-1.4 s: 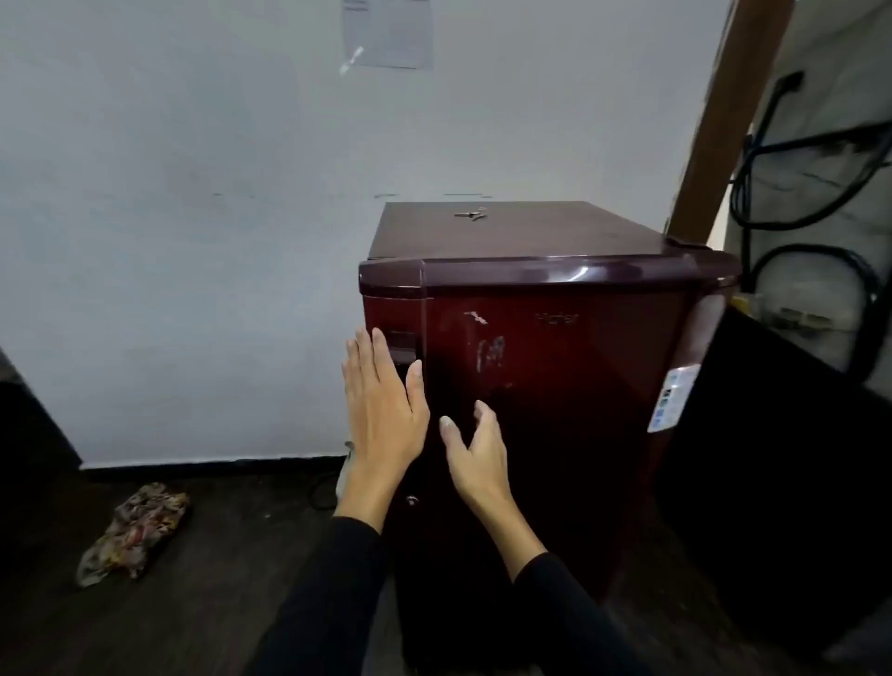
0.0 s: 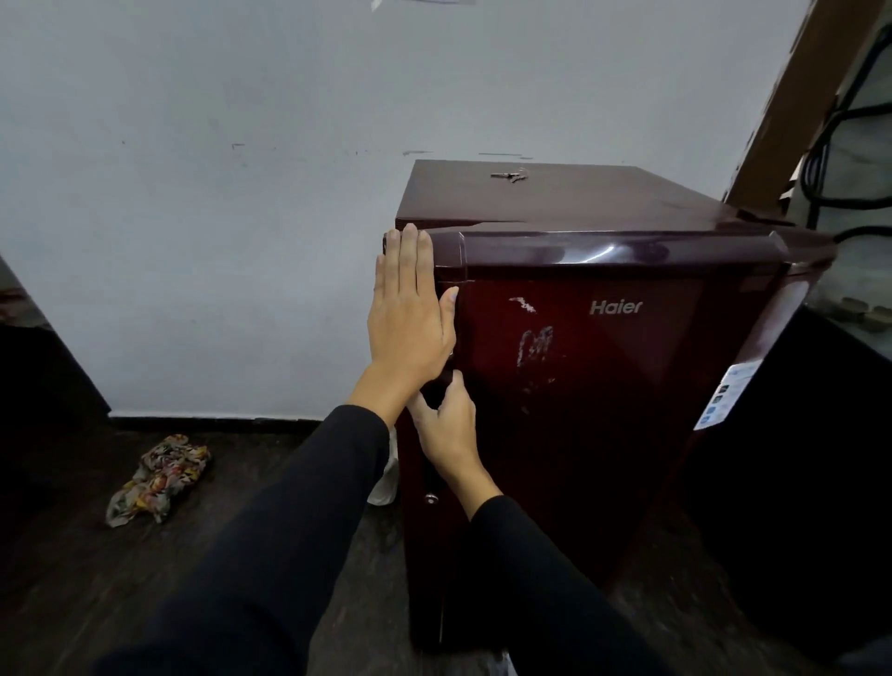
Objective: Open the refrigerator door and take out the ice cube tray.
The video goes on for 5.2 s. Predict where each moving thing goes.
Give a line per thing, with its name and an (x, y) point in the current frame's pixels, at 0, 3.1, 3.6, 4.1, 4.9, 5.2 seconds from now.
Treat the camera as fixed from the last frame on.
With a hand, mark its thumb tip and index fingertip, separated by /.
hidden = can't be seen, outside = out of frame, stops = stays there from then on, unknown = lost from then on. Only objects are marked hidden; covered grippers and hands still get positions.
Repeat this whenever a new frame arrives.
maroon refrigerator door: (585, 411) (857, 572) stops
left hand: (448, 285)/(419, 236) outside (678, 434)/(661, 408) (505, 301)/(486, 297) (474, 275)/(466, 280) (471, 269)/(479, 273)
right hand: (405, 385)/(425, 380) outside outside (617, 293)/(615, 300) (569, 282)/(575, 282) (580, 282)/(584, 279)

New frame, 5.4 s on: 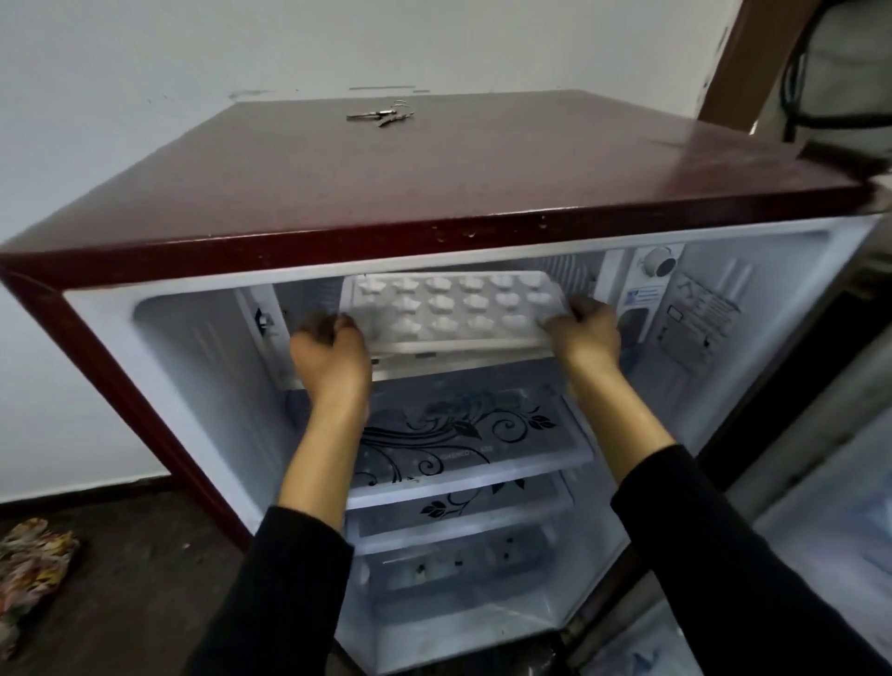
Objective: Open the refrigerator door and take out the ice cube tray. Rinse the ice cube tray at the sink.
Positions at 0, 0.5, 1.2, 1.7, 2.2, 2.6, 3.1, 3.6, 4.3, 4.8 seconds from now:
white ice cube tray: (454, 308) (577, 490) hidden hidden hidden hidden hidden hidden hidden hidden
left hand: (339, 321)/(343, 310) (418, 494)/(397, 455) unknown
right hand: (552, 315)/(552, 300) (759, 555)/(741, 506) unknown

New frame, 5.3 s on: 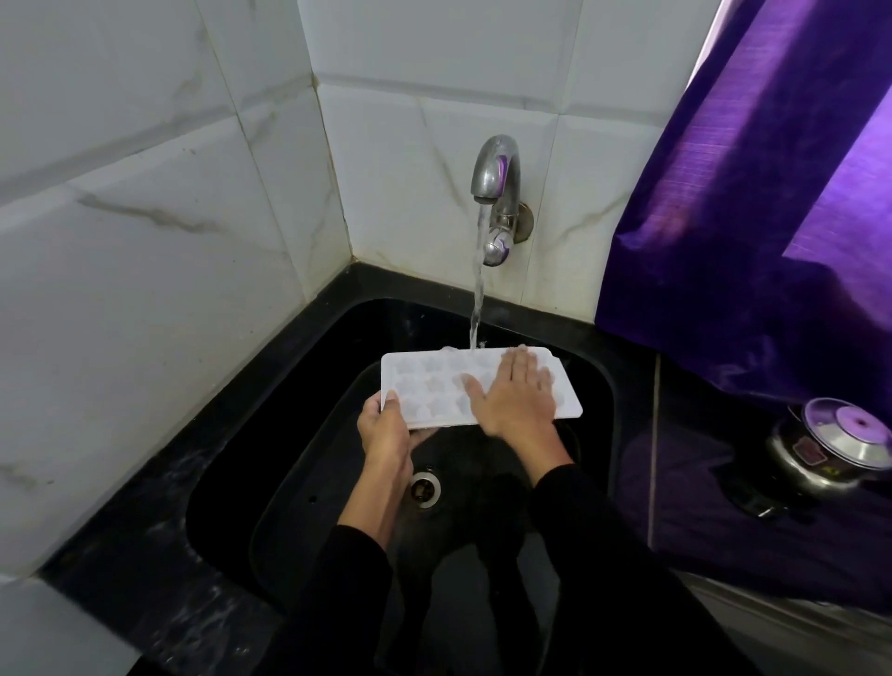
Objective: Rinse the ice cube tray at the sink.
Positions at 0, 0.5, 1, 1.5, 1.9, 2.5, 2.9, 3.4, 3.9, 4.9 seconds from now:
white ice cube tray: (478, 387) (476, 401) (463, 412) (501, 391) (497, 400) (461, 413) (465, 402) (498, 385) (528, 381) (417, 371)
left hand: (390, 392)/(398, 387) (387, 408)/(395, 400) (396, 401)/(424, 417) (420, 401)/(436, 388) (419, 403)/(435, 388) (366, 364)/(409, 400) (384, 397)/(400, 395) (413, 367)/(429, 374) (452, 355)/(464, 366) (325, 358)/(344, 371)
right hand: (470, 375)/(514, 347) (462, 395)/(502, 352) (506, 408)/(521, 406) (421, 401)/(428, 366) (409, 400)/(431, 361) (503, 411)/(525, 383) (507, 383)/(553, 379) (587, 379)/(598, 373) (622, 382)/(628, 377) (501, 353)/(510, 344)

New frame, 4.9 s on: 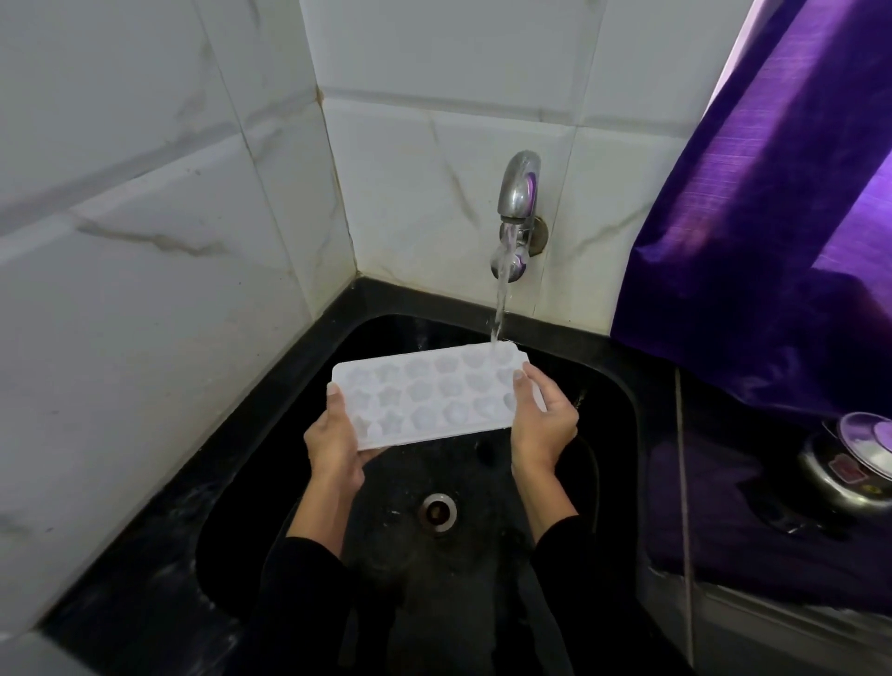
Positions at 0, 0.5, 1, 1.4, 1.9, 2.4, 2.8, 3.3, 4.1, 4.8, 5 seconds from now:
white ice cube tray: (435, 394) (437, 376) (483, 374) (494, 374) (488, 423) (509, 535) (510, 582) (520, 584) stops
left hand: (339, 384)/(357, 396) (338, 371)/(362, 382) (394, 364)/(416, 373) (405, 364)/(427, 371) (378, 415)/(407, 423) (367, 522)/(421, 521) (366, 581)/(402, 566) (369, 590)/(407, 574) (381, 589)/(418, 572) (380, 590)/(412, 573) (376, 591)/(409, 572)
right hand: (521, 373)/(530, 364) (516, 308)/(528, 304) (497, 243)/(514, 267) (502, 249)/(502, 269) (575, 358)/(586, 392) (642, 486)/(614, 518) (652, 524)/(625, 513) (649, 561)/(589, 513) (662, 562)/(606, 530) (655, 562)/(615, 551) (639, 551)/(582, 503)

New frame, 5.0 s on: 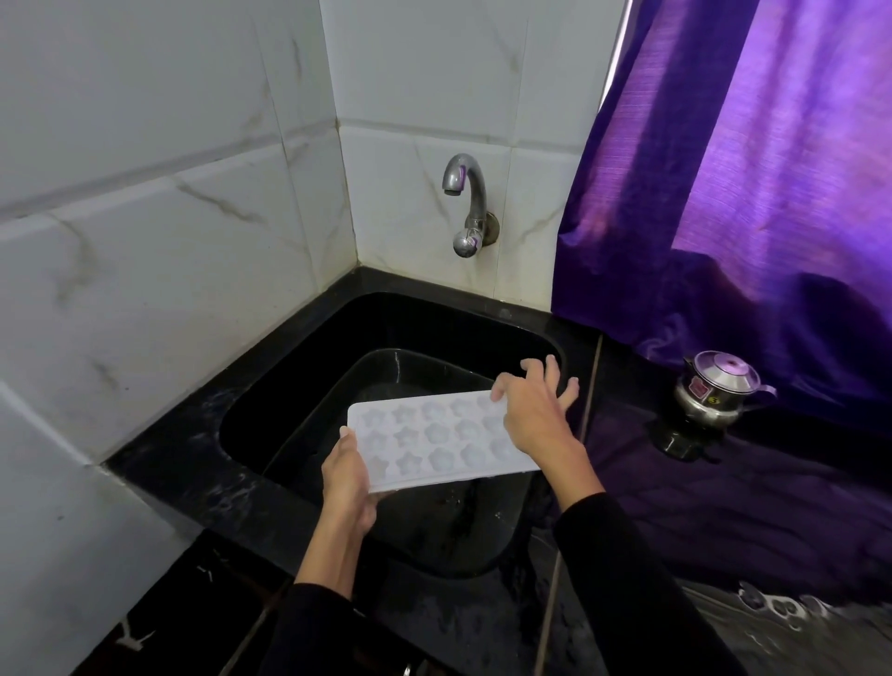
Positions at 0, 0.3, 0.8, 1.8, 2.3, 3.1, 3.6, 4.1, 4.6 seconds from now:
right hand: (530, 416)/(496, 388) (528, 424)/(485, 398) (520, 428)/(484, 408) (513, 424)/(466, 393) (510, 426)/(457, 396) (506, 429)/(457, 396) (484, 427)/(434, 400) (488, 426)/(435, 401) (482, 428)/(435, 407)

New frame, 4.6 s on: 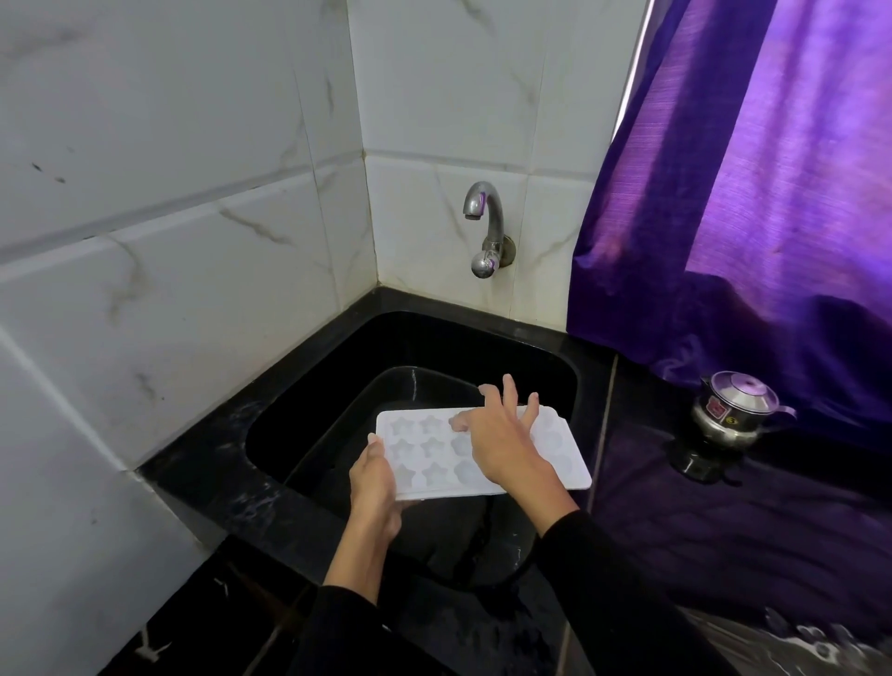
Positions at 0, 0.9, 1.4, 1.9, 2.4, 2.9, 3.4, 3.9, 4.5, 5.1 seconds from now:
white ice cube tray: (482, 453) (485, 447) (485, 445) (488, 444) (489, 451) (474, 446) (464, 440) stops
right hand: (499, 441)/(454, 421) (459, 434)/(433, 418) (457, 429)/(433, 417) (443, 440)/(405, 413) (435, 449)/(403, 416) (525, 409)/(484, 385) (574, 448)/(528, 427) (569, 452)/(526, 430) (556, 450)/(515, 411) (543, 447)/(510, 430)

